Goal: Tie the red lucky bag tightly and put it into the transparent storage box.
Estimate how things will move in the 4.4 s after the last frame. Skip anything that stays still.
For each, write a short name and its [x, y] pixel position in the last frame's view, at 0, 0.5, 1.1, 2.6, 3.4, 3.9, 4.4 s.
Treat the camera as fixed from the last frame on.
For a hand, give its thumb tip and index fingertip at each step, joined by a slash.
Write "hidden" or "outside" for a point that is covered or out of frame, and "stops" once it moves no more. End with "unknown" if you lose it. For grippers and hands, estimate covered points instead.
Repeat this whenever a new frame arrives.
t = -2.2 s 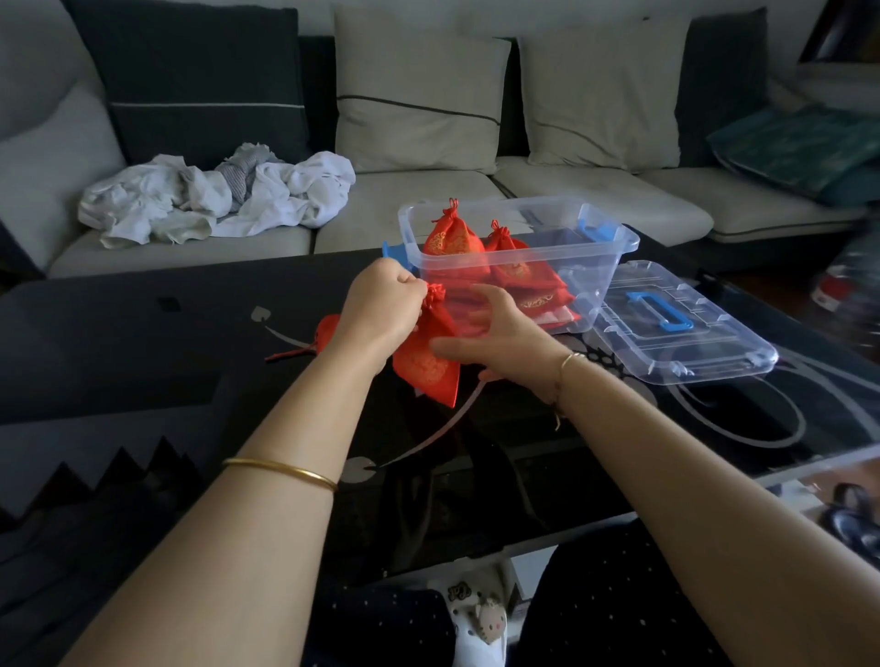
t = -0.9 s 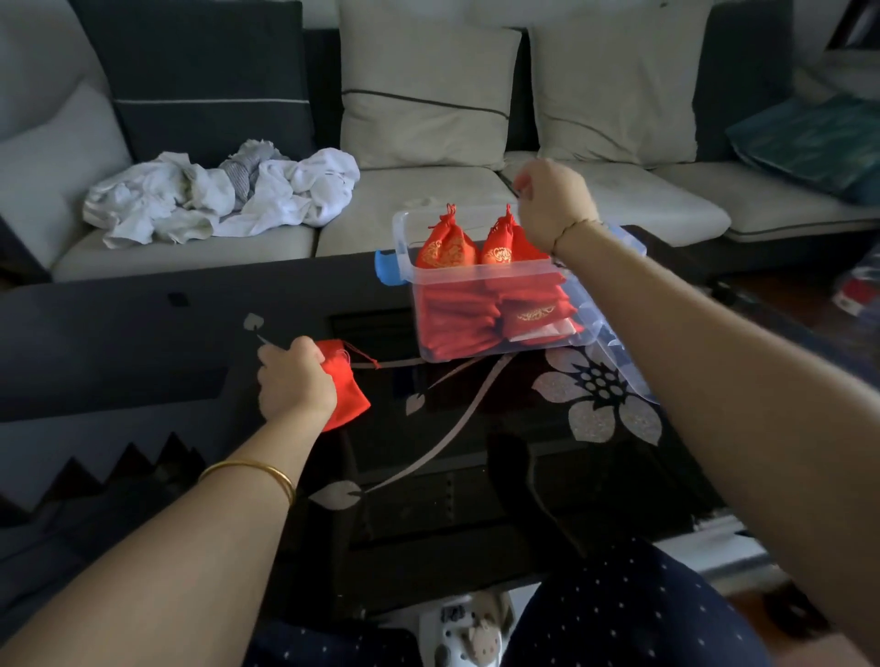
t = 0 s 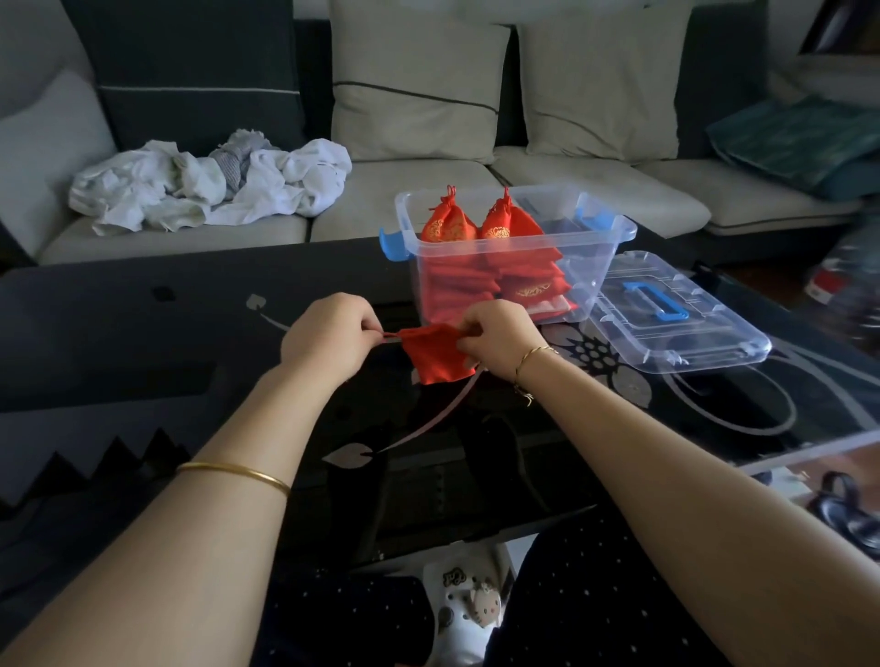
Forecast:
red drawstring lucky bag: [437, 352] [424, 356] [412, 352] [406, 367] [421, 370] [414, 355] [403, 376]
left hand: [380, 325]/[386, 332] [342, 315]/[340, 335] [318, 322]/[316, 328] [422, 313]/[419, 303] [424, 290]/[433, 281] [380, 303]/[380, 328] [362, 315]/[370, 325]
right hand: [466, 342]/[457, 346] [489, 314]/[494, 336] [502, 327]/[506, 330] [437, 294]/[426, 319] [431, 300]/[422, 311] [463, 313]/[458, 329] [486, 338]/[481, 348]

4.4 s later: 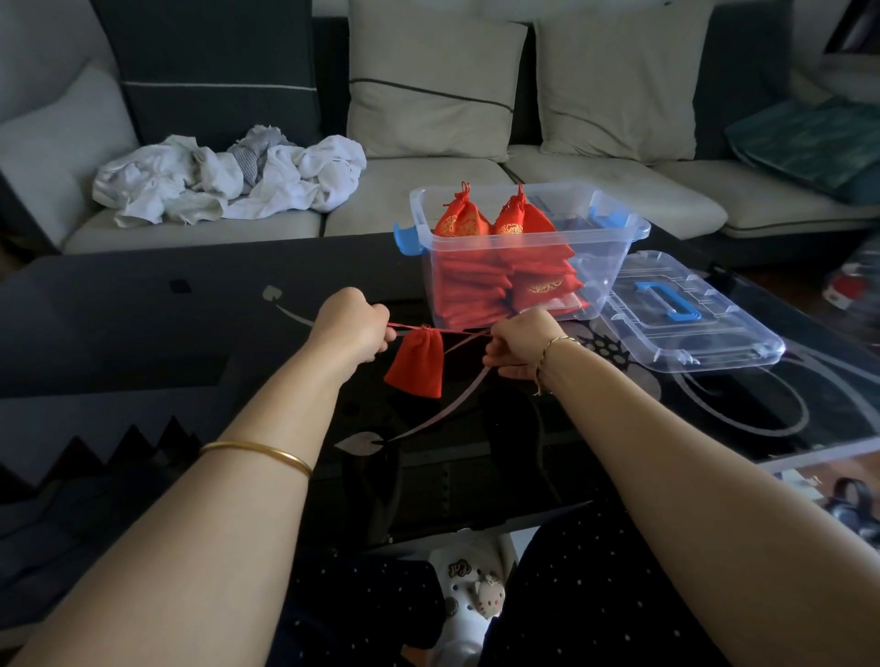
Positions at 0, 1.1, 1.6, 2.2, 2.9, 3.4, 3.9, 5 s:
red drawstring lucky bag: [417, 363] [445, 385] [429, 373] [429, 370] [440, 350] [448, 347] [461, 340] [537, 221]
left hand: [376, 306]/[383, 317] [451, 316]/[445, 327] [429, 300]/[431, 315] [416, 296]/[421, 308] [414, 300]/[436, 297] [440, 292]/[434, 307] [415, 284]/[407, 298] [385, 267]/[390, 264]
right hand: [497, 333]/[491, 342] [458, 264]/[438, 295] [434, 319]/[448, 308] [424, 312]/[424, 304] [437, 307]/[440, 315] [442, 302]/[445, 309] [475, 298]/[463, 279] [539, 198]/[547, 197]

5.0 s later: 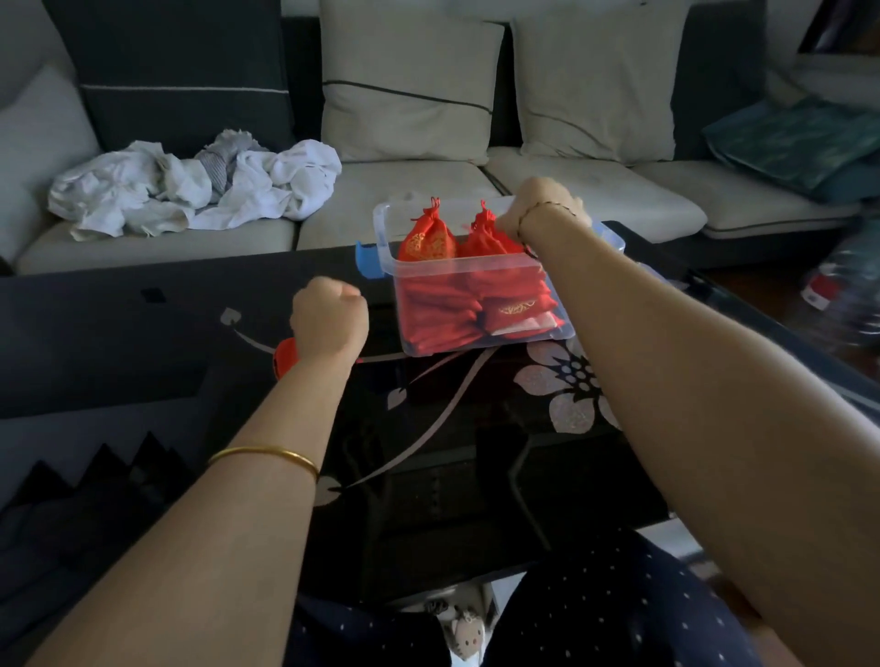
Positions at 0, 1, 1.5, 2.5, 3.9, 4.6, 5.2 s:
red drawstring lucky bag: [506, 241] [490, 263] stops
red drawstring lucky bag: [286, 358] [370, 413] [381, 397] [371, 377] [377, 402] [382, 394] [413, 412]
left hand: [344, 293]/[351, 289] [352, 393]/[337, 369] [369, 377]/[360, 368] [287, 342]/[288, 358] [408, 322]/[411, 317] [383, 309]/[390, 307] [395, 311]/[410, 296]
right hand: [509, 216]/[518, 213] [415, 390]/[416, 392] [433, 330]/[429, 350] [491, 340]/[473, 338] [414, 259]/[410, 297] [403, 322]/[409, 347] [393, 328]/[378, 344]

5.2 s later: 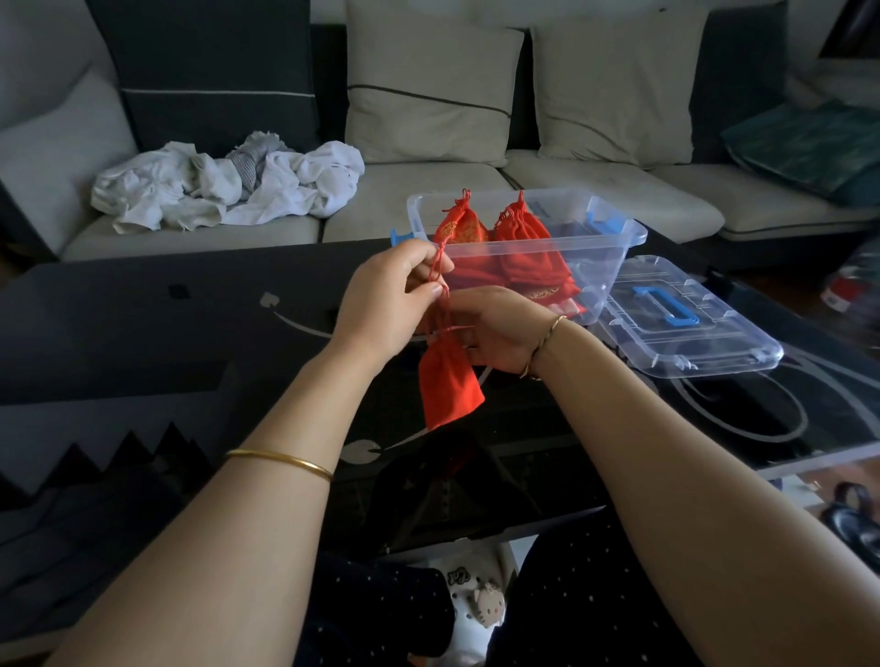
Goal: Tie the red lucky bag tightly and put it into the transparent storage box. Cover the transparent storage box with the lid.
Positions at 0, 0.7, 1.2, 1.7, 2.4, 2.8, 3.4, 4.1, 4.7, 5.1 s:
red drawstring lucky bag: [448, 380] [438, 355] [436, 343] [454, 378] [448, 372] [427, 377] [438, 361] [451, 351] [474, 309] [483, 193]
left hand: [435, 285]/[450, 270] [386, 291]/[401, 308] [372, 266]/[381, 284] [456, 319]/[451, 323] [426, 303]/[429, 306] [410, 306]/[414, 308] [434, 304]/[436, 301] [422, 297]/[419, 314] [433, 262]/[437, 268] [424, 202]/[431, 199]
right hand: [432, 302]/[419, 315] [471, 283]/[481, 296] [500, 292]/[490, 303] [465, 254]/[451, 276] [429, 326]/[435, 314] [426, 319]/[420, 310] [434, 310]/[444, 329] [474, 315]/[469, 326] [466, 307]/[479, 321] [480, 181]/[503, 197]

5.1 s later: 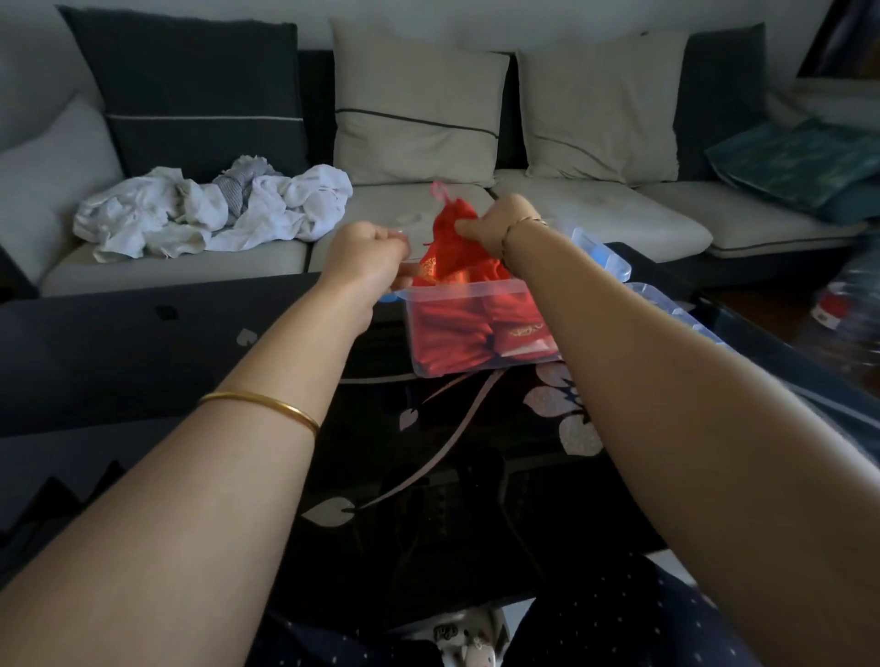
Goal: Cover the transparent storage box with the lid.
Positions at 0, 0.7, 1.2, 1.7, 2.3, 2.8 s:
red drawstring lucky bag: [455, 242] [470, 280] stops
clear lid with blue handle: [674, 311] [677, 348] [598, 188] [502, 247] stops
left hand: [398, 245]/[406, 242] [436, 261]/[449, 256] [392, 212]/[381, 201] [390, 243]/[390, 259] [405, 262]/[404, 282] [402, 260]/[374, 255]
right hand: [458, 221]/[481, 238] [621, 378]/[623, 364] [628, 246]/[627, 230] [607, 245]/[575, 229] [620, 244]/[606, 223] [616, 250]/[647, 222]

